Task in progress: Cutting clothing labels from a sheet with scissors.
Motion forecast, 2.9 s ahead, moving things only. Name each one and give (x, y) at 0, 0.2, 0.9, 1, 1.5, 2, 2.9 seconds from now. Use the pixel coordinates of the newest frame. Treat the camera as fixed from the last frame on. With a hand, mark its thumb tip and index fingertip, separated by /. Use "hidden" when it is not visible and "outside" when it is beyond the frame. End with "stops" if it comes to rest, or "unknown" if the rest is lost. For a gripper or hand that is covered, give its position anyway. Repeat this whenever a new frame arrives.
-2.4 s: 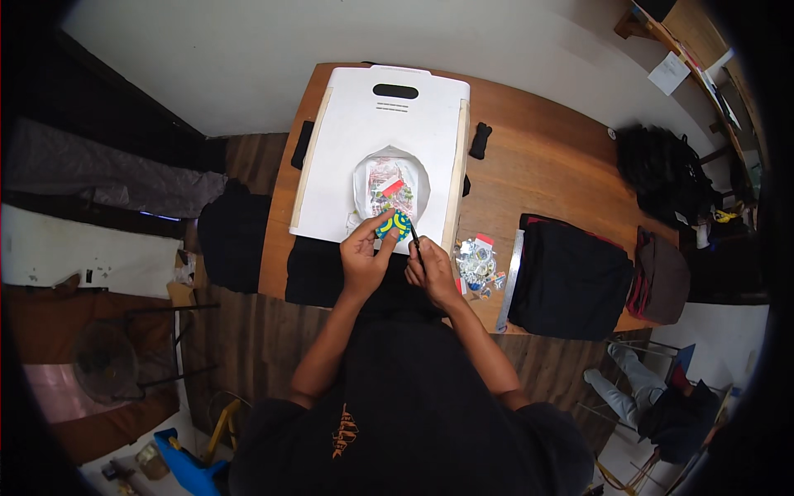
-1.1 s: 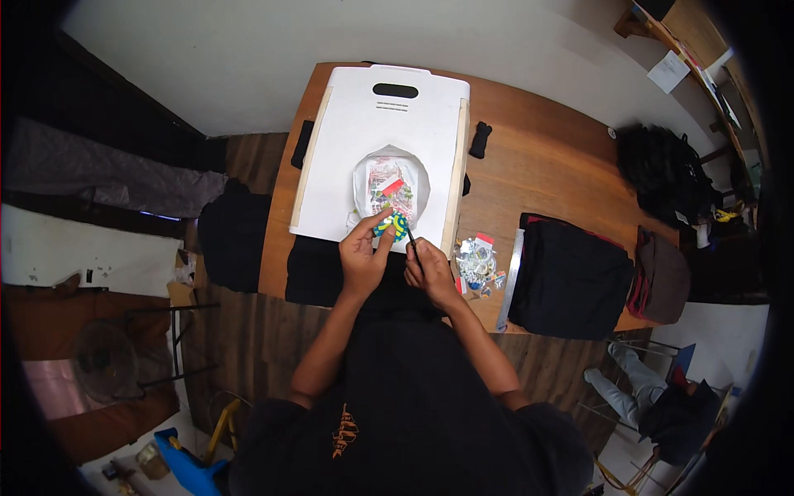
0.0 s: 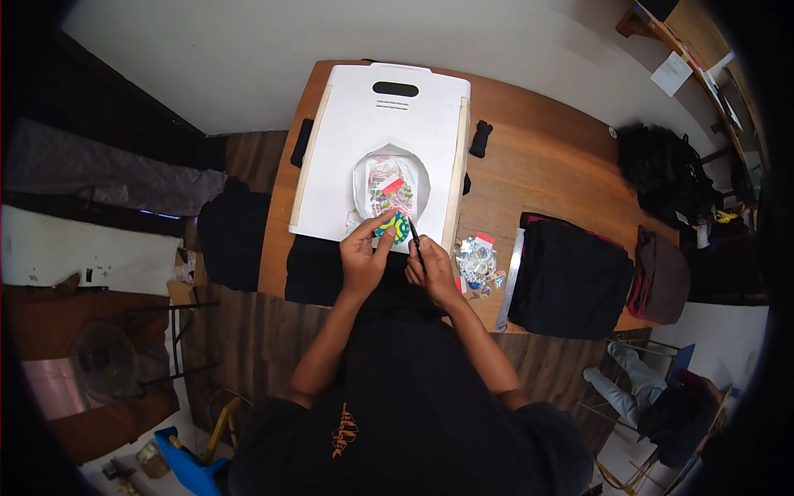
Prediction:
blue and yellow patterned label: (393, 227) (392, 228) (395, 229) (392, 228) (415, 266) (474, 282) (455, 301)
small black scissors: (416, 238) (416, 239) (416, 238) (419, 235) (448, 259) (501, 279) (484, 296)
left hand: (387, 226)/(387, 207) (391, 227)/(388, 206) (392, 229)/(390, 209) (391, 228)/(388, 208) (411, 268)/(408, 258) (385, 291)/(388, 270) (388, 298)/(397, 277)
right hand: (420, 236)/(407, 255) (420, 236)/(406, 255) (421, 235)/(407, 255) (424, 233)/(409, 252) (425, 258)/(425, 257) (480, 277)/(479, 281) (463, 292)/(463, 296)

